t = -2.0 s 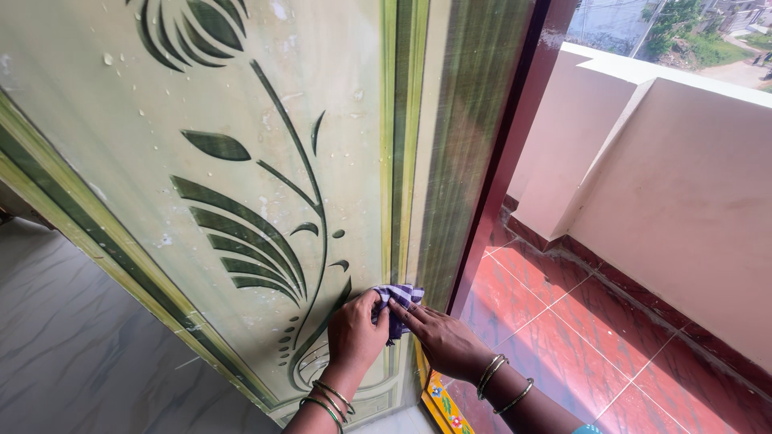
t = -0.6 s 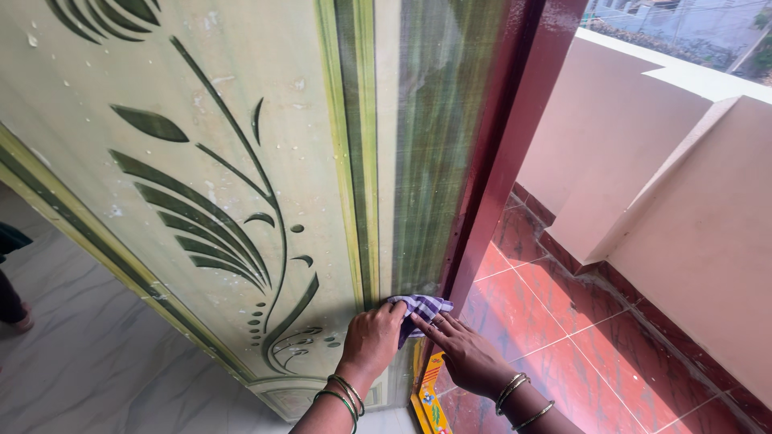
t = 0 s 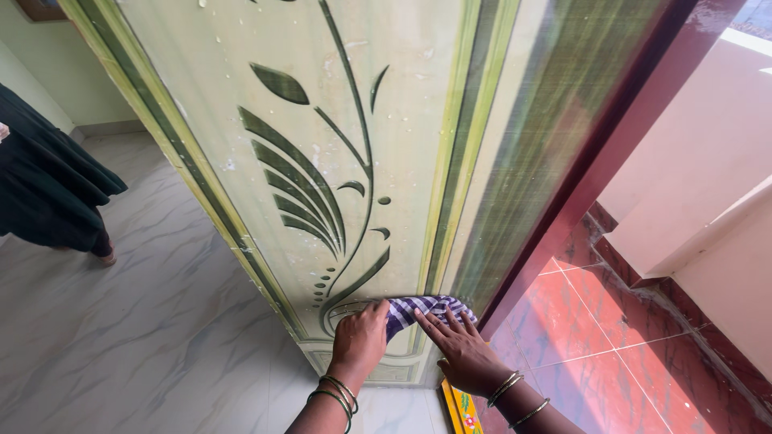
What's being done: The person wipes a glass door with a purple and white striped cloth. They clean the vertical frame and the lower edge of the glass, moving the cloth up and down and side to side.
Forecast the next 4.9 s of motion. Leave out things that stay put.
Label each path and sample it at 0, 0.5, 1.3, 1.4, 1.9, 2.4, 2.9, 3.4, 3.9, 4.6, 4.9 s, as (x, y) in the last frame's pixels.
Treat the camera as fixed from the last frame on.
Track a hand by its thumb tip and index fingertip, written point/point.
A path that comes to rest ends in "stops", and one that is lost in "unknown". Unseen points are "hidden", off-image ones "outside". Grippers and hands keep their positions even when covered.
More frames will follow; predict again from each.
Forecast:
purple and white striped cloth: (422, 312) (327, 305) (307, 305) (304, 309) (298, 318) (309, 322) (319, 331) (382, 324) (404, 323) (387, 326) (364, 322)
left hand: (384, 319)/(383, 311) (291, 315)/(289, 306) (324, 329)/(318, 315) (315, 329)/(318, 325) (302, 328)/(305, 341) (304, 331)/(306, 338) (318, 339)/(318, 346) (381, 331)/(382, 341) (396, 328)/(398, 336) (359, 331)/(368, 333) (331, 325)/(341, 326)
right hand: (446, 363)/(419, 309) (363, 352)/(335, 316) (335, 335)/(301, 302) (334, 339)/(301, 307) (332, 343)/(299, 320) (339, 348)/(312, 321) (343, 349)/(317, 329) (406, 352)/(382, 324) (422, 358)/(400, 323) (392, 356)/(392, 329) (371, 355)/(363, 327)

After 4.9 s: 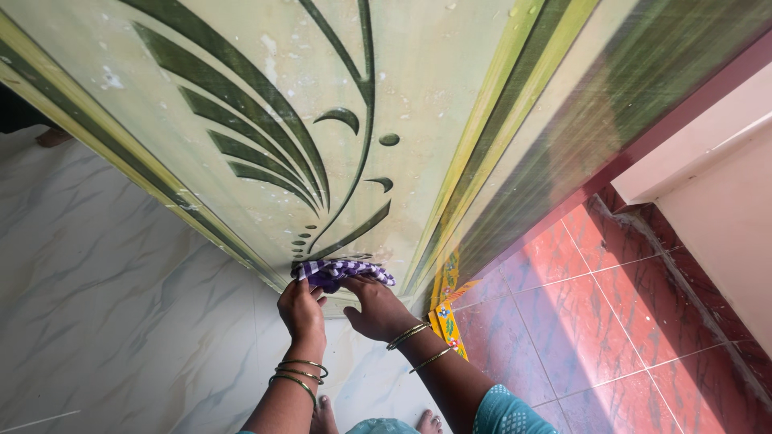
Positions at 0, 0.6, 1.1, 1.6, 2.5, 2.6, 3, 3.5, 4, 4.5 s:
purple and white striped cloth: (340, 272) (399, 272) (453, 264) (410, 266) (436, 269) (440, 270) (456, 278) (458, 282) (463, 267) (475, 251)
left hand: (302, 276)/(314, 275) (381, 271)/(383, 278) (440, 262)/(441, 268) (379, 266)/(388, 269) (413, 274)/(410, 268) (419, 273)/(420, 268) (438, 279)/(441, 277) (433, 287)/(433, 281) (436, 274)/(443, 270) (440, 253)/(450, 257)
right hand: (349, 312)/(339, 281) (399, 303)/(410, 274) (445, 279)/(464, 265) (401, 273)/(411, 267) (429, 275)/(435, 270) (434, 277)/(440, 273) (450, 283)/(449, 277) (458, 287)/(464, 276) (469, 272)/(483, 261) (482, 251)/(500, 246)

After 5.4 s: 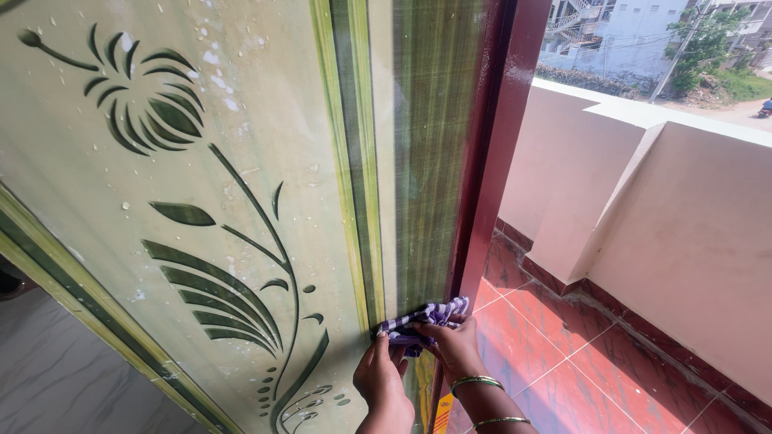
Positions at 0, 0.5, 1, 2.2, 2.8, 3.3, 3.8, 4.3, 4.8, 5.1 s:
purple and white striped cloth: (421, 325) (417, 305) (411, 253) (387, 197) (342, 207) (330, 218) (290, 192) (232, 180) (178, 165) (152, 169)
left hand: (381, 335)/(388, 334) (375, 311)/(381, 311) (378, 278)/(366, 252) (354, 244)/(332, 197) (288, 241)/(272, 196) (302, 275)/(306, 254) (267, 257)/(248, 219) (210, 248)/(179, 209) (162, 241)/(118, 198) (141, 245)/(92, 202)
right hand: (420, 324)/(446, 313) (416, 302)/(446, 293) (412, 245)/(439, 244) (339, 240)/(346, 180) (311, 256)/(301, 218) (316, 277)/(311, 239) (294, 255)/(257, 226) (254, 255)/(194, 217) (188, 253)/(133, 207) (156, 263)/(100, 210)

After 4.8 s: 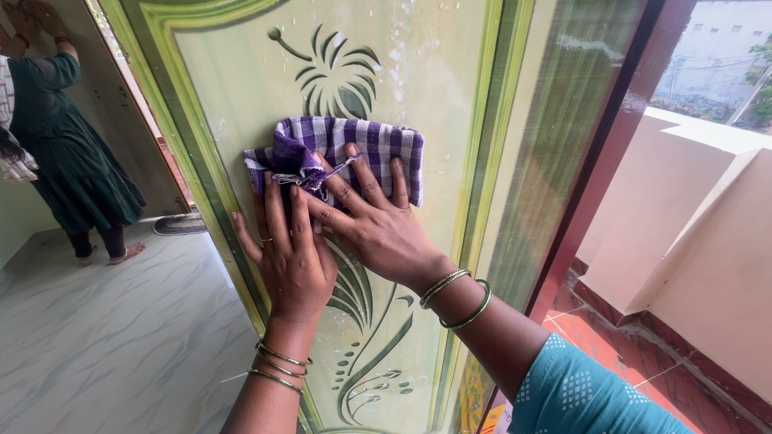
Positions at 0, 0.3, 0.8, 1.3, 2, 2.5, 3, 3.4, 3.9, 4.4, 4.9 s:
purple and white striped cloth: (337, 160) (317, 162) (307, 148) (300, 110) (289, 64) (281, 12) outside outside outside outside (497, 0)
left hand: (314, 224)/(294, 184) (298, 226)/(274, 186) (282, 207)/(249, 169) (282, 170)/(239, 122) (275, 129)/(224, 70) (268, 85)/(212, 10) (294, 46)/outside (322, 34)/outside (367, 44)/outside (410, 65)/outside (470, 71)/outside
right hand: (330, 237)/(301, 193) (307, 243)/(279, 193) (300, 214)/(288, 160) (287, 181)/(268, 130) (282, 144)/(257, 85) (276, 102)/(246, 31) (299, 64)/outside (336, 48)/outside (386, 63)/outside (418, 89)/(406, 15) (473, 102)/(477, 24)

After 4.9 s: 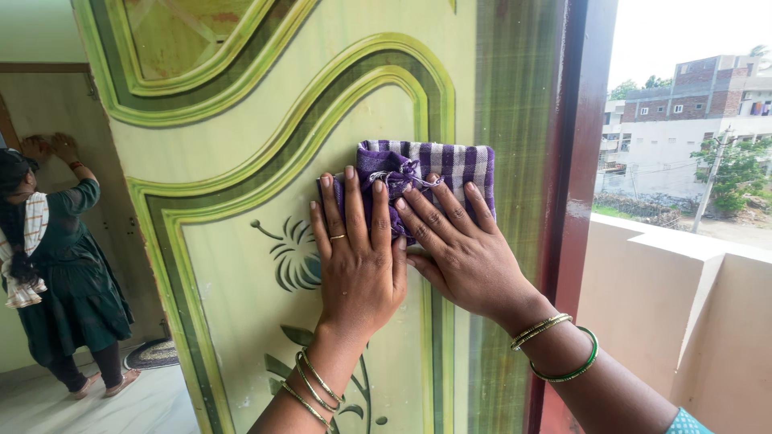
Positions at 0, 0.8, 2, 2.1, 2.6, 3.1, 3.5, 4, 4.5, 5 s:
purple and white striped cloth: (413, 187) (500, 170) (510, 161) (510, 166) (517, 155) (529, 125) (535, 85) (547, 19) outside (548, 12)
left hand: (400, 236)/(376, 179) (480, 219)/(476, 153) (499, 217)/(497, 153) (500, 223)/(500, 160) (507, 209)/(515, 144) (518, 186)/(534, 111) (528, 147)/(543, 65) (542, 83)/outside (549, 59)/outside (546, 80)/outside
right hand: (407, 259)/(401, 202) (490, 240)/(490, 183) (509, 250)/(512, 182) (514, 253)/(514, 191) (516, 214)/(529, 152) (526, 186)/(545, 119) (533, 147)/(554, 76) (549, 81)/(569, 3) (557, 59)/outside (543, 69)/(557, 13)

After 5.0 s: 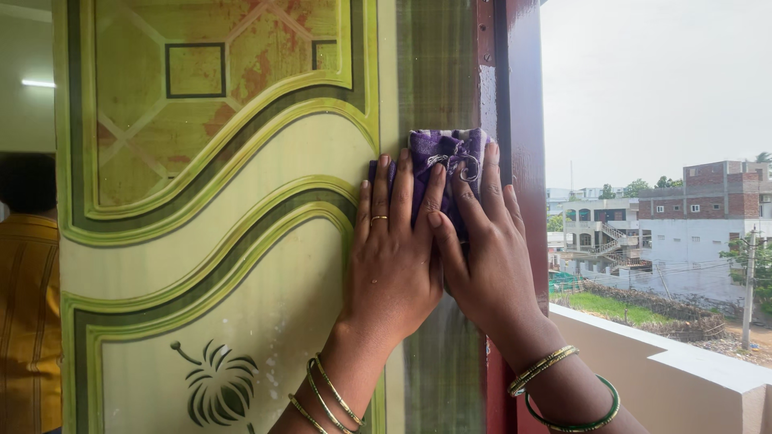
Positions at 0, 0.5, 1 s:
purple and white striped cloth: (439, 172) (423, 179) (347, 191)
left hand: (443, 227)/(434, 163) (409, 240)/(404, 179) (329, 248)/(324, 186)
right hand: (439, 218)/(455, 170) (415, 220)/(424, 178) (331, 226)/(351, 188)

